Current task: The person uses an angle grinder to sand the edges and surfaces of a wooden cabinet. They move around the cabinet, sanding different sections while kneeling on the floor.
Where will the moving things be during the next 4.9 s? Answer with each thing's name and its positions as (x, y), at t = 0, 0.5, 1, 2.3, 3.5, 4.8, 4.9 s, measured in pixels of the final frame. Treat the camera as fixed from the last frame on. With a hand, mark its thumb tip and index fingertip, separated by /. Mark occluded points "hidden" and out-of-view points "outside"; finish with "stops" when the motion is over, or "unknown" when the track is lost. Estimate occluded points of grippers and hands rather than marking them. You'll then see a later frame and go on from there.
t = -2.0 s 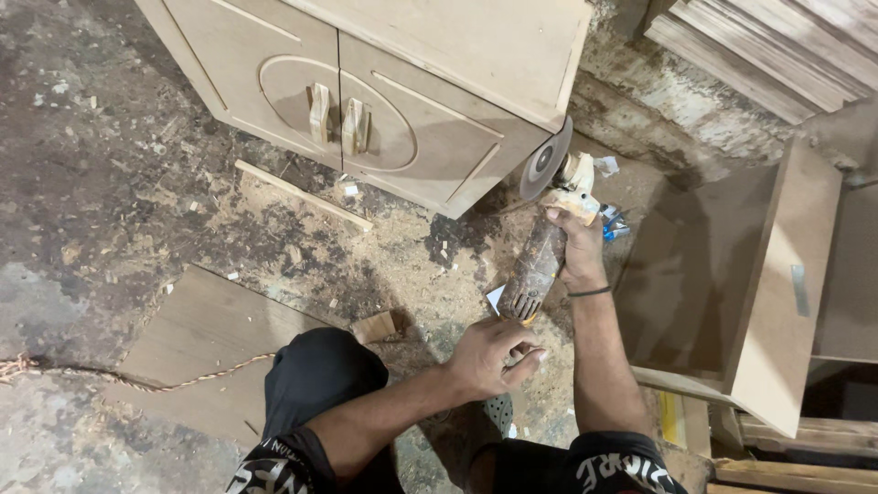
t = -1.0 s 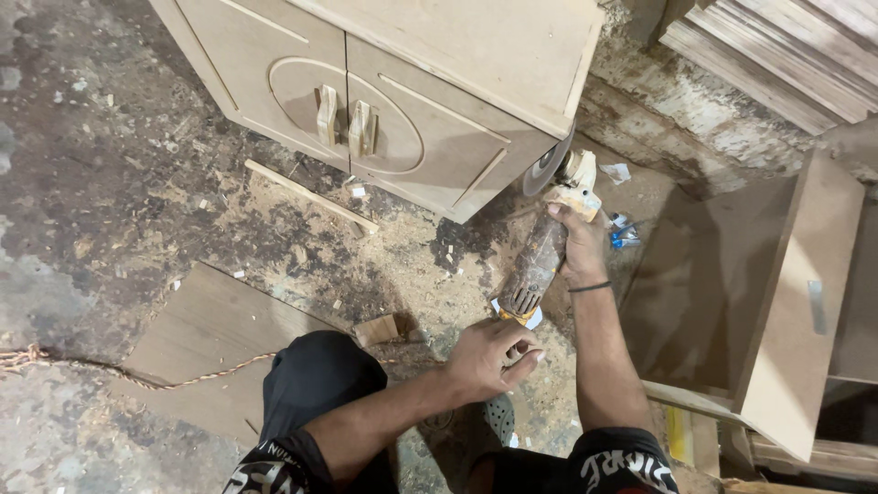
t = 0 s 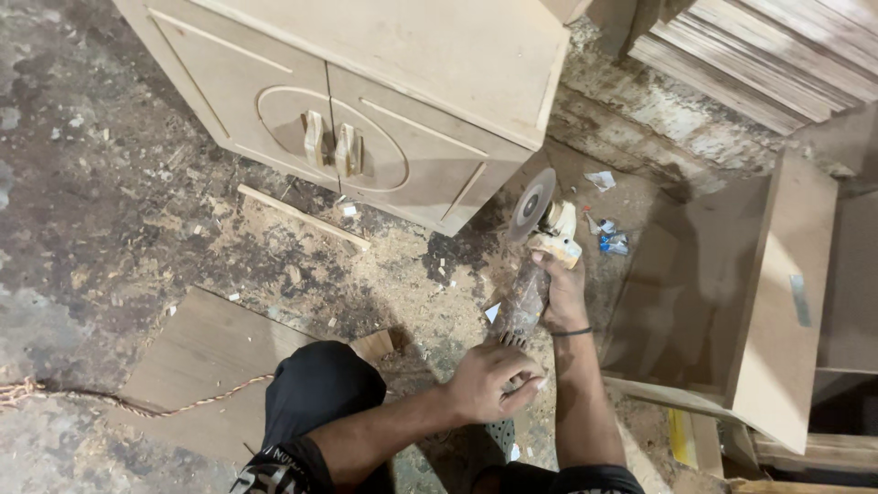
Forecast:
orange corded angle grinder: (538, 268) (605, 272) (610, 285) (134, 47) (424, 147) (500, 190) (467, 180)
left hand: (538, 378)/(532, 376) (547, 385)/(543, 312) (583, 379)/(557, 334) (96, 94)/(94, 90) (406, 250)/(378, 221) (497, 286)/(457, 240) (477, 285)/(440, 213)
right hand: (537, 257)/(547, 238) (613, 256)/(618, 239) (612, 274)/(605, 261) (92, 82)/(114, 81) (382, 124)/(390, 131) (464, 185)/(475, 189) (435, 169)/(441, 175)

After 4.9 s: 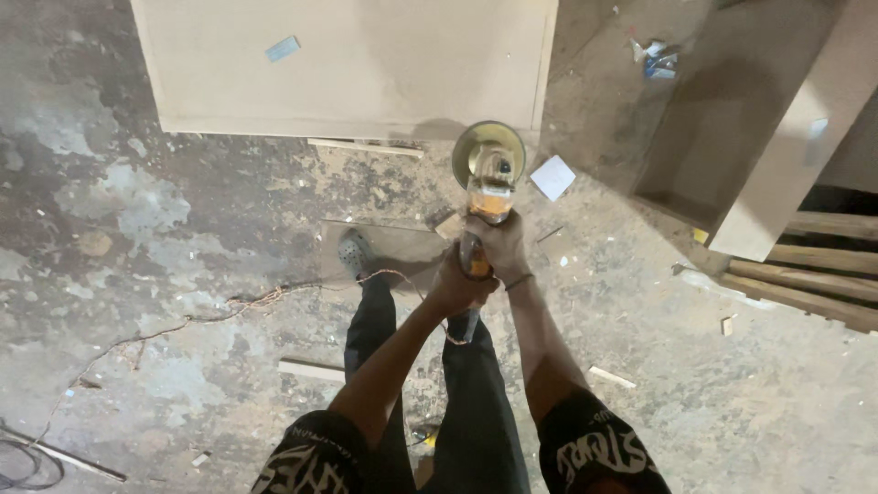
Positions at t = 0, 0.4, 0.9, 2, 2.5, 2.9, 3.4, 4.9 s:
orange corded angle grinder: (488, 200) (526, 199) (547, 202) (519, 195) (525, 208) (508, 198) (519, 102) (490, 197)
left hand: (506, 277)/(476, 229) (518, 282)/(502, 245) (522, 286)/(510, 245) (519, 282)/(505, 246) (509, 292)/(495, 247) (497, 281)/(481, 236) (476, 192)/(474, 149) (396, 243)/(424, 211)
right hand: (465, 212)/(470, 200) (504, 205)/(507, 196) (530, 205)/(532, 200) (496, 209)/(504, 195) (504, 223)/(510, 212) (488, 207)/(492, 202) (492, 86)/(514, 75) (472, 174)/(470, 178)

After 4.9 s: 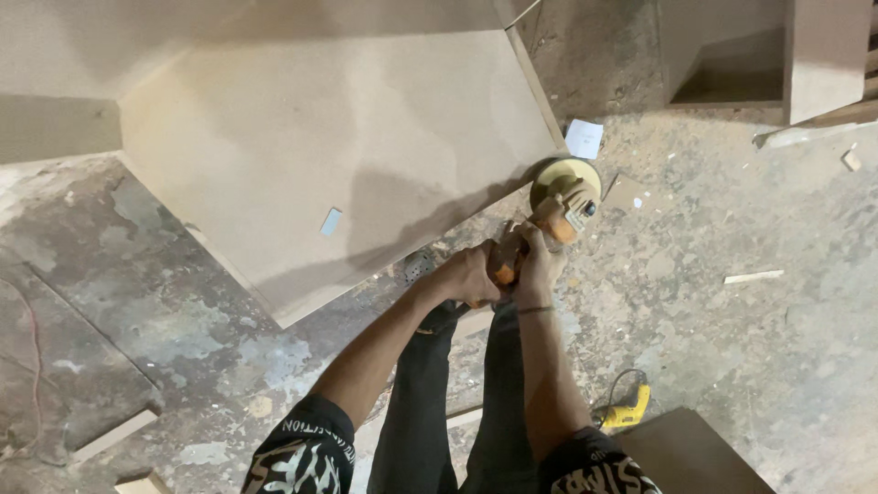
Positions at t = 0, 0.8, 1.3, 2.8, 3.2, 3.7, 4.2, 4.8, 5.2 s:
orange corded angle grinder: (551, 222) (519, 109) (523, 108) (503, 175) (564, 234) (507, 174) (513, 219) (501, 253) (538, 232)
left hand: (495, 304)/(499, 263) (495, 210)/(491, 175) (501, 208)/(496, 175) (495, 275)/(486, 234) (524, 314)/(508, 268) (513, 269)/(495, 225) (530, 306)/(499, 273) (547, 319)/(512, 295) (568, 309)/(535, 279)
right hand: (528, 218)/(526, 218) (490, 108)/(501, 99) (495, 109)/(507, 98) (480, 182)/(484, 173) (541, 234)/(541, 229) (484, 183)/(493, 170) (491, 238)/(494, 223) (485, 274)/(491, 270) (521, 247)/(525, 233)

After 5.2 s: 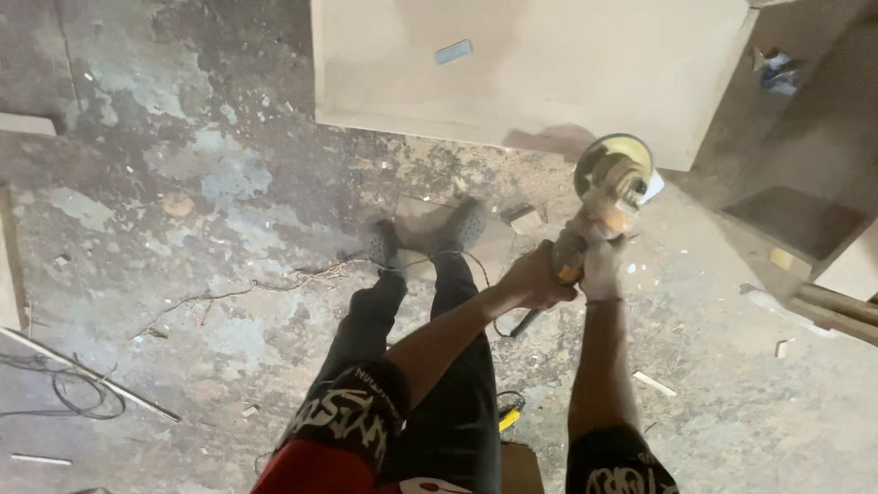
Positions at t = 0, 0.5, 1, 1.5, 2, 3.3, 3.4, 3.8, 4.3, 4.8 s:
orange corded angle grinder: (599, 217) (383, 188) (475, 194) (403, 183) (368, 159) outside outside outside (421, 11) (426, 79)
left hand: (574, 298)/(556, 257) (421, 263)/(410, 235) (460, 277)/(445, 227) (405, 264)/(394, 234) (415, 223)/(394, 197) outside outside (487, 55)/(450, 61) (512, 69)/(472, 72) (518, 94)/(476, 99)
right hand: (577, 219)/(587, 211) (362, 206)/(372, 191) (446, 198)/(455, 186) (374, 192)/(381, 180) (341, 180)/(346, 161) outside outside (391, 41)/(393, 24) (421, 56)/(422, 39) (431, 112)/(426, 86)

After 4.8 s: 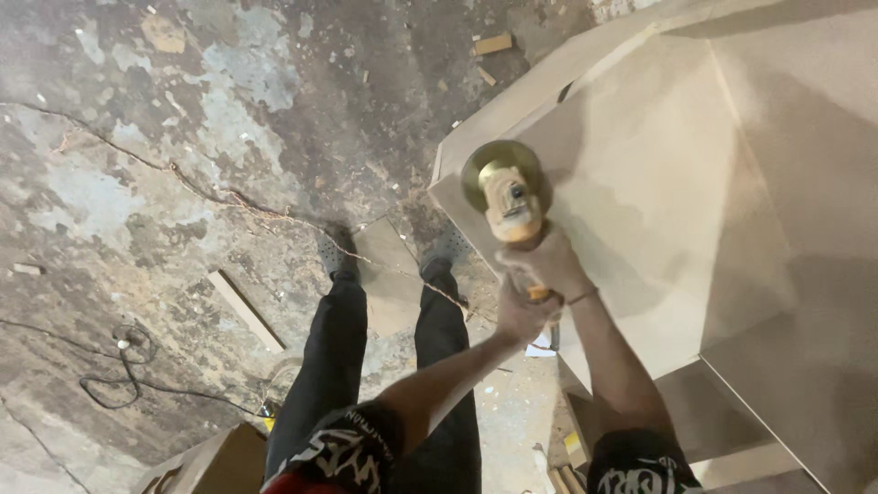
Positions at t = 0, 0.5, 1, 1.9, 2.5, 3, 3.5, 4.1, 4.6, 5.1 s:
orange corded angle grinder: (516, 222) (532, 205) (601, 147) (515, 216) (600, 134) (428, 263) (424, 409) outside outside outside
left hand: (565, 296)/(531, 260) (572, 286)/(545, 246) (603, 247)/(572, 210) (540, 298)/(520, 263) (589, 234)/(567, 197) (441, 341)/(438, 299) (332, 486)/(358, 425) outside (245, 400)/(244, 396) (49, 351)/(61, 343)
right hand: (504, 252)/(512, 227) (519, 230)/(526, 210) (572, 171)/(577, 161) (496, 240)/(502, 225) (569, 148)/(574, 137) (403, 279)/(414, 260) (417, 394)/(426, 378) outside outside outside

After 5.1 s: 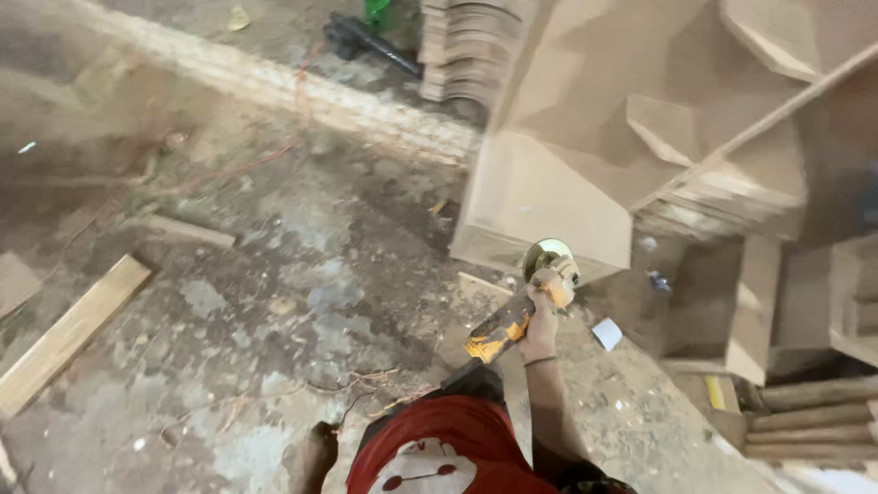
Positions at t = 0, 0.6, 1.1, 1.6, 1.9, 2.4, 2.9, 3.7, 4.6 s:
orange corded angle grinder: (524, 305) (295, 247) (129, 226) (114, 246) (117, 287) (85, 365) outside outside outside
left hand: (338, 419)/(340, 419) (251, 318)/(268, 315) (158, 260)/(185, 258) (88, 287)/(100, 280) (74, 335)/(90, 328) (13, 433)/(36, 395) outside outside outside
right hand: (532, 290)/(533, 285) (288, 233)/(286, 232) (113, 212)/(111, 228) (114, 234)/(125, 231) (116, 275)/(136, 269) (87, 359)/(100, 353) outside outside outside

